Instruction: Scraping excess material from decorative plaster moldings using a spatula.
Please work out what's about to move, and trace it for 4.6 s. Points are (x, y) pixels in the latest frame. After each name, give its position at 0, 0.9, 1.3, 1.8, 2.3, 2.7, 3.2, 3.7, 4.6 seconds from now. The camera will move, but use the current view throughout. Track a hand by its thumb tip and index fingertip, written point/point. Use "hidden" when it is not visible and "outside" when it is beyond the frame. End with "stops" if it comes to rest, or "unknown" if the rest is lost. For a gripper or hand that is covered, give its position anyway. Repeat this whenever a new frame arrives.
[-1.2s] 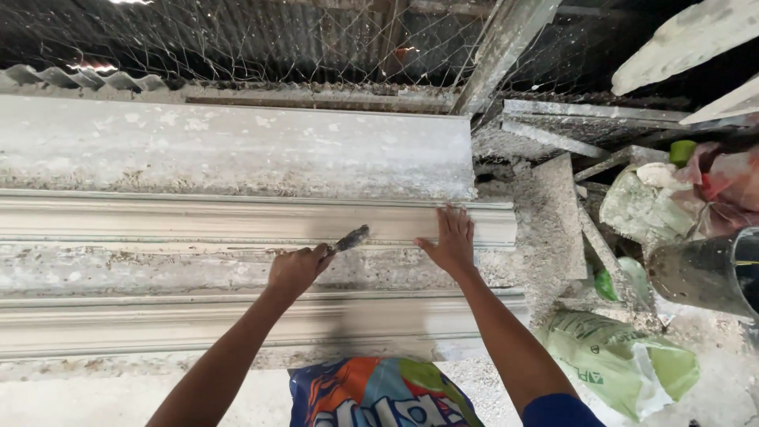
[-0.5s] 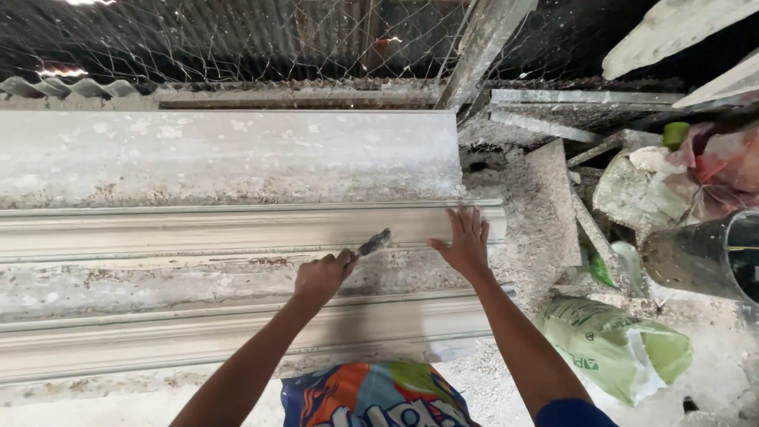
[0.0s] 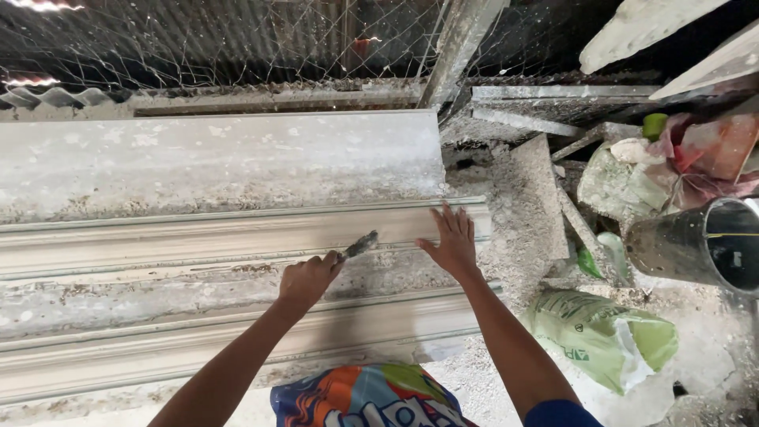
metal spatula: (358, 247) (414, 241) (428, 238) (416, 237) (446, 231) (451, 231) (455, 231) (473, 231) (463, 178)
left hand: (346, 268)/(340, 258) (392, 260)/(386, 251) (407, 256)/(398, 246) (402, 255)/(395, 245) (427, 253)/(422, 243) (432, 250)/(423, 241) (438, 252)/(428, 242) (454, 252)/(447, 240) (467, 194)/(463, 184)
right hand: (412, 245)/(430, 208) (446, 239)/(481, 204) (455, 236)/(490, 203) (469, 230)/(496, 208) (471, 231)/(497, 217) (471, 230)/(496, 218) (479, 230)/(497, 220) (484, 234)/(496, 222) (506, 251)/(520, 248)

